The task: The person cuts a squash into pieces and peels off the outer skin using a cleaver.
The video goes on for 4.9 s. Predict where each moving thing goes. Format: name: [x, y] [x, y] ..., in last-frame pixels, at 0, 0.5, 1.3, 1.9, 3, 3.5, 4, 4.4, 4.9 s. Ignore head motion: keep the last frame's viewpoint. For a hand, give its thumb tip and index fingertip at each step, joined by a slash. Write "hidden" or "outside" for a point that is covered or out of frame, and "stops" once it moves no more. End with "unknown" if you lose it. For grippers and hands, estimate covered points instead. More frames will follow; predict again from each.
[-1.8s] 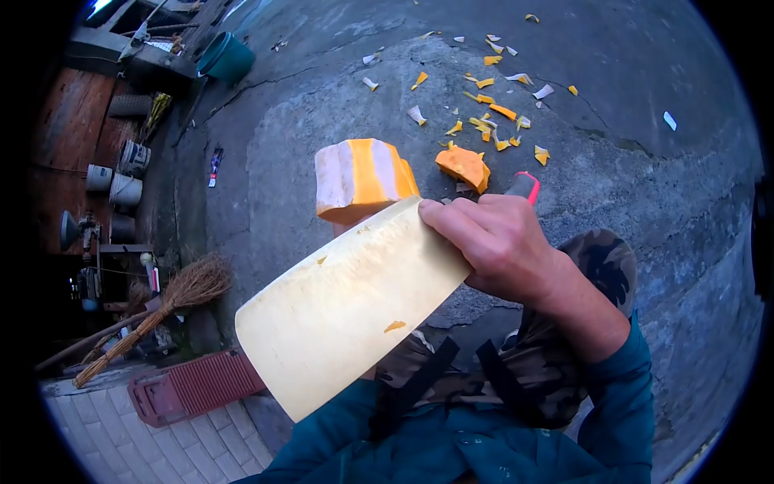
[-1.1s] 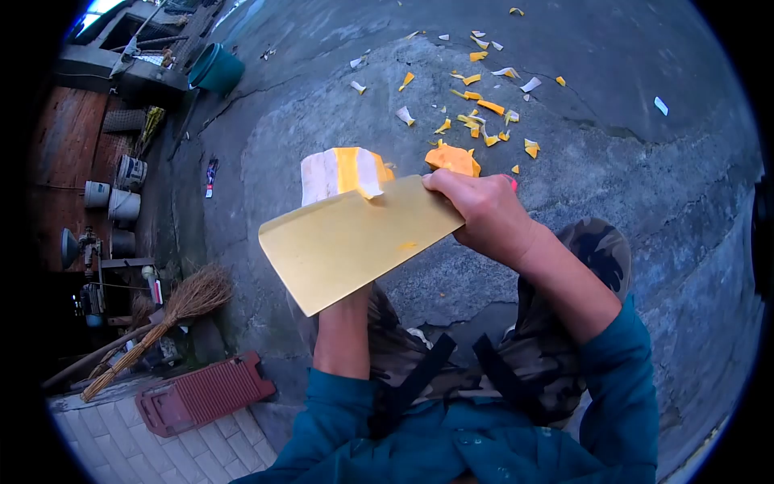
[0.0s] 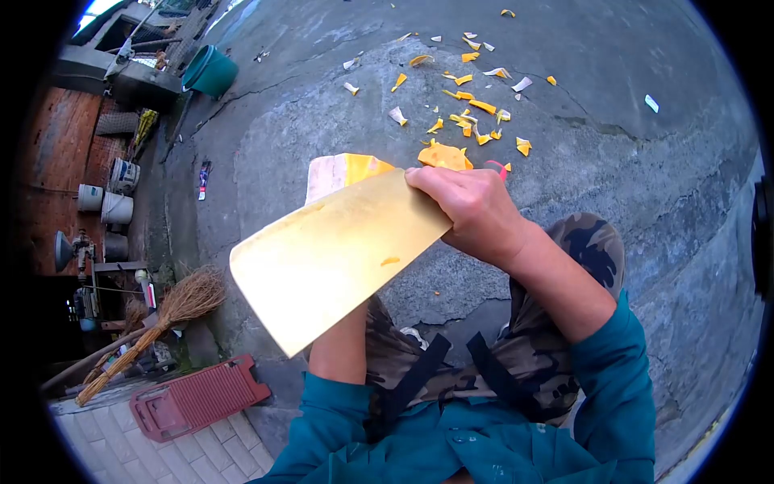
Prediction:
cleaver with red handle: [351, 248] [344, 255] [387, 180] [366, 235] [371, 250] [369, 221] [375, 289] [382, 213] [408, 124]
large orange squash chunk: [345, 173] [346, 167] [397, 221] [377, 172] [381, 178] [371, 165] [373, 186] [370, 168] [376, 207]
left hand: [349, 227]/[334, 178] [376, 230]/[349, 173] [414, 234]/[382, 170] [389, 191]/[368, 165] [396, 188]/[372, 164] [406, 229]/[367, 161] [402, 226]/[364, 164] [394, 232]/[362, 170] [359, 234]/[377, 180]
right hand: [429, 193]/[430, 183] [425, 202]/[420, 188] [447, 184]/[447, 174] [437, 201]/[433, 191] [437, 211]/[437, 206] [442, 193]/[443, 183] [441, 222]/[439, 213] [451, 185]/[446, 170] [452, 158]/[457, 155]

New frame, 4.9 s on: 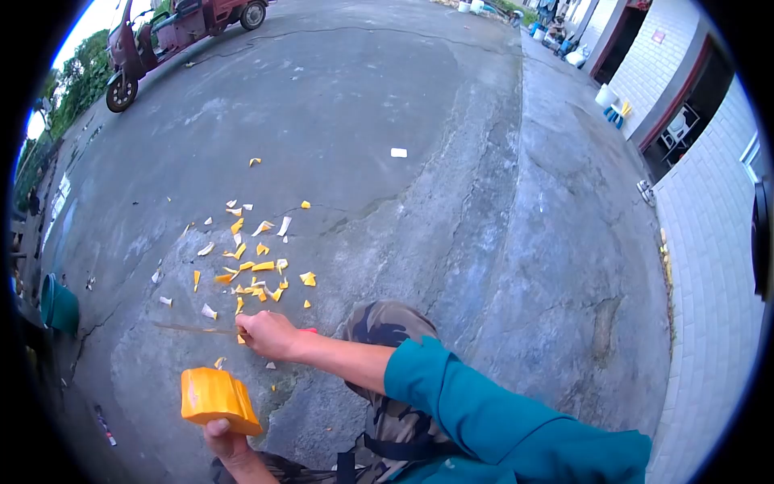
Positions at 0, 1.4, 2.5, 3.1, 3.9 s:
cleaver with red handle: [206, 329] [188, 335] [230, 436] [239, 362] [225, 436]
large orange squash chunk: [219, 401] [207, 397] [202, 378] [219, 394] [203, 379]
left hand: [219, 424]/[209, 381] [193, 416]/[201, 366] [204, 404]/[199, 379] [232, 401]/[209, 381] [207, 402]/[200, 381]
right hand: [247, 336]/[249, 332] [229, 367]/[229, 358] [245, 385]/[234, 382] [272, 336]/[265, 330] [241, 386]/[234, 383]

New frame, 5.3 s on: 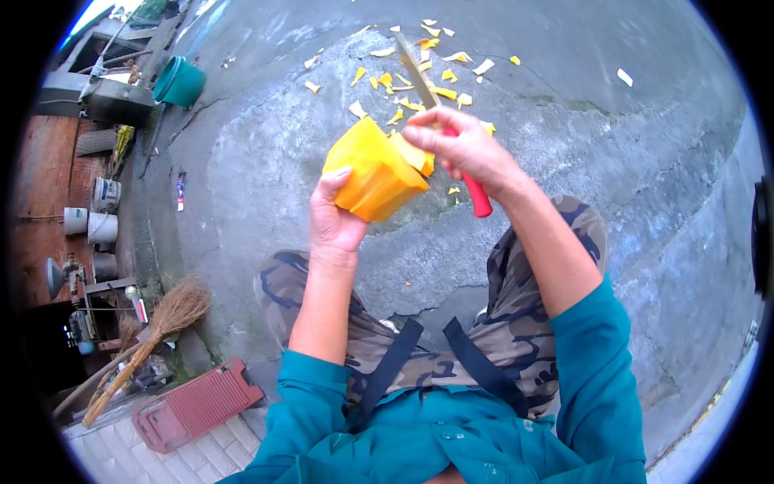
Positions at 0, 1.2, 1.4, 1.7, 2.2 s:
cleaver with red handle: [423, 91] [516, 121] [519, 133] [476, 133] [413, 140]
large orange squash chunk: [373, 172] [513, 37] [512, 41] [466, 46] [389, 74]
smaller peeled squash chunk: [415, 155] [415, 155] [415, 155] [396, 148] [262, 137]
left hand: [343, 170]/[359, 149] [387, 128]/[368, 152] [410, 130]/[384, 165] [417, 138]/[391, 162] [270, 125]/[270, 120]
right hand: [408, 131]/[414, 123] [528, 39]/[512, 42] [534, 40]/[521, 38] [478, 51]/[479, 44] [392, 70]/[403, 67]

